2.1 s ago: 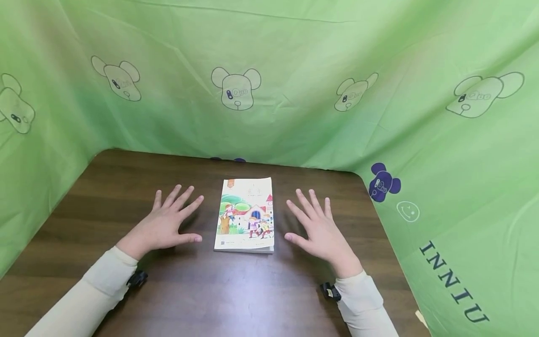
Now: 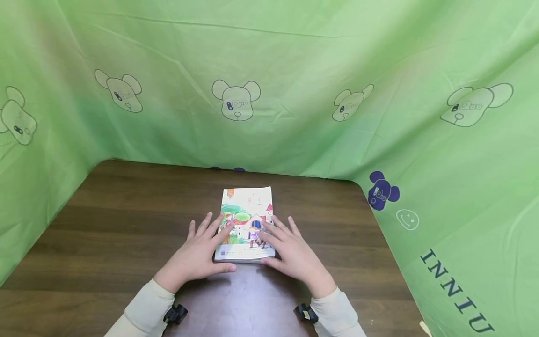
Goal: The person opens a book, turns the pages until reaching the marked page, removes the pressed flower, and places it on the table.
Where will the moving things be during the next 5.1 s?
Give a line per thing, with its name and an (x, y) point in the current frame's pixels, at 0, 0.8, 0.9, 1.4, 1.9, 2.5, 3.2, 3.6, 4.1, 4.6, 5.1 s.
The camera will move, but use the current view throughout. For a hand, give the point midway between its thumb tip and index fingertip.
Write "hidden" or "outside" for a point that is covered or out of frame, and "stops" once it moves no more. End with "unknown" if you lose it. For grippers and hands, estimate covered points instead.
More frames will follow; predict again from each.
illustrated paperback book: (246, 224) (247, 224) (247, 224) (246, 222) (245, 224) (240, 225) (234, 224) (231, 223) (226, 224) stops
left hand: (249, 245) (251, 255) (251, 253) (247, 247) (240, 229) (225, 226) (217, 231) (214, 231) (218, 238) (227, 245) (239, 251)
right hand: (273, 248) (275, 248) (275, 247) (280, 235) (279, 235) (275, 249) (275, 253) (278, 255) (280, 258) (280, 252) (281, 244)

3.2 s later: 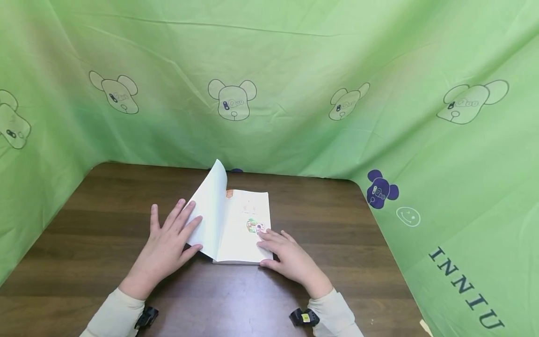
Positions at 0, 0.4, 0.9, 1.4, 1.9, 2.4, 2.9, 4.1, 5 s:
left hand: (215, 232) (211, 231) (216, 239) (225, 246) (237, 252) (245, 250) (234, 221) (224, 236) (234, 242)
right hand: (274, 253) (276, 256) (279, 258) (279, 252) (280, 244) (281, 235) (282, 231) (276, 233) (275, 250)

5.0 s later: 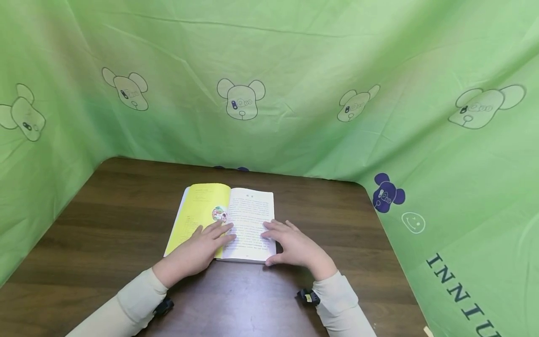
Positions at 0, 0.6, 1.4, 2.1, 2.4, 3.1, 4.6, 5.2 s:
left hand: (239, 241) (240, 246) (247, 252) (248, 250) (247, 244) (241, 222) (237, 234) (237, 237)
right hand: (279, 251) (277, 254) (285, 253) (281, 236) (284, 226) (281, 228) (274, 250) (275, 252)

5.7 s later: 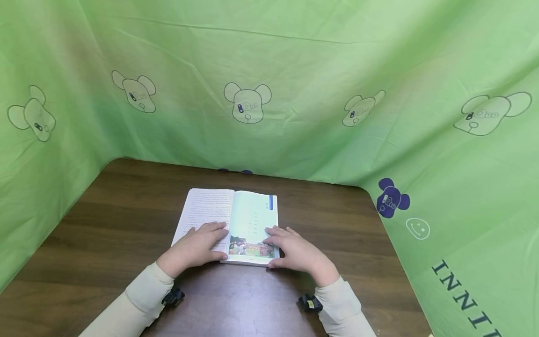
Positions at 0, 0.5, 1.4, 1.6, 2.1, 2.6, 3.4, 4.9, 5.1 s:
left hand: (242, 244) (241, 244) (249, 249) (251, 251) (251, 246) (244, 231) (229, 221) (242, 241) (241, 242)
right hand: (281, 254) (287, 256) (284, 238) (284, 236) (292, 224) (291, 232) (288, 241) (280, 254) (280, 255)

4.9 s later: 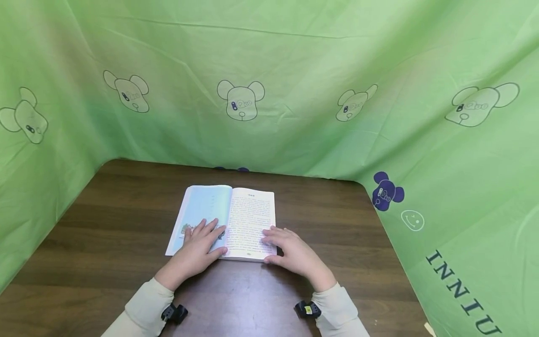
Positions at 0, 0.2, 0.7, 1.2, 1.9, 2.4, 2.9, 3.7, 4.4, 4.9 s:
left hand: (240, 238) (238, 239) (243, 241) (246, 244) (252, 250) (253, 249) (249, 229) (232, 213) (231, 229) (231, 231)
right hand: (278, 250) (278, 251) (278, 253) (281, 252) (281, 242) (281, 237) (287, 218) (280, 236) (277, 251) (278, 251)

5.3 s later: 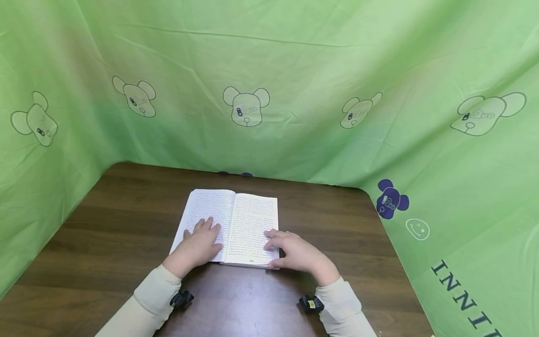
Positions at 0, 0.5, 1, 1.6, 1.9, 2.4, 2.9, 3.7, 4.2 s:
left hand: (235, 235) (244, 242) (252, 254) (251, 248) (250, 241) (243, 230) (233, 224) (236, 233) (240, 239)
right hand: (282, 258) (288, 258) (284, 243) (287, 230) (292, 224) (290, 235) (280, 249) (277, 257) (280, 259)

